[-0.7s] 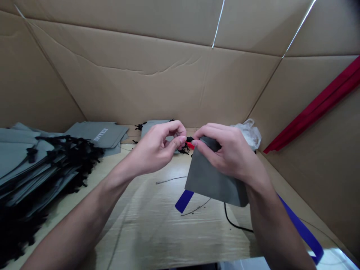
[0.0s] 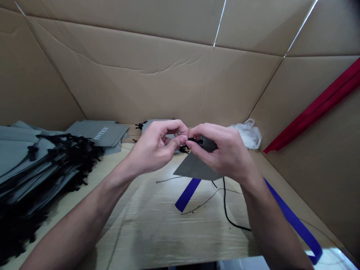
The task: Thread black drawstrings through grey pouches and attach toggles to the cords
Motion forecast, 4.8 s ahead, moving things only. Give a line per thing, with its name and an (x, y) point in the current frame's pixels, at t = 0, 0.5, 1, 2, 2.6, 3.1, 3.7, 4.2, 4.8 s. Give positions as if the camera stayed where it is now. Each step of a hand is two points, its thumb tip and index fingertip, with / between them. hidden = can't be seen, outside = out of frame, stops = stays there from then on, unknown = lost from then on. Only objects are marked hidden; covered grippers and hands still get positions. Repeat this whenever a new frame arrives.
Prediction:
grey INTEX pouch with black drawstring: (200, 164) (204, 169) (198, 164) (172, 152) (176, 154) (192, 168) (188, 166) (194, 173) (192, 171)
left hand: (190, 139)/(187, 143) (191, 139)/(185, 143) (191, 140)/(189, 146) (173, 133)/(174, 133) (175, 142)/(186, 141) (188, 142)/(185, 145) (188, 144)/(187, 139) (193, 148)/(188, 139) (191, 147)/(186, 138)
right hand: (189, 143)/(189, 143) (191, 144)/(189, 139) (192, 146)/(190, 146) (201, 139)/(202, 134) (204, 133)/(206, 132) (189, 156)/(188, 161) (197, 143)/(194, 146) (192, 140)/(193, 136) (191, 141)/(186, 143)

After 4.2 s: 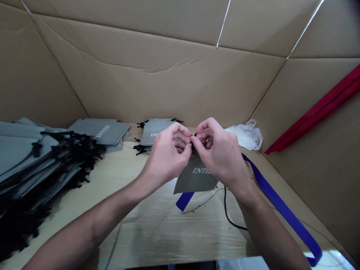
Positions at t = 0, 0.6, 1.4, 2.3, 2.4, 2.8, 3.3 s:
grey INTEX pouch with black drawstring: (196, 173) (194, 170) (192, 167) (196, 167) (198, 166) (206, 164) (210, 166)
left hand: (196, 147)/(190, 139) (193, 146)/(188, 138) (193, 144)/(189, 137) (202, 141)/(192, 136) (204, 140)/(195, 135) (200, 143)/(198, 139) (193, 133)/(191, 135)
right hand: (194, 139)/(195, 136) (193, 140)/(188, 143) (195, 142)/(192, 144) (195, 145)/(199, 133) (198, 145)/(201, 132) (195, 142)/(200, 132) (201, 138)/(199, 137)

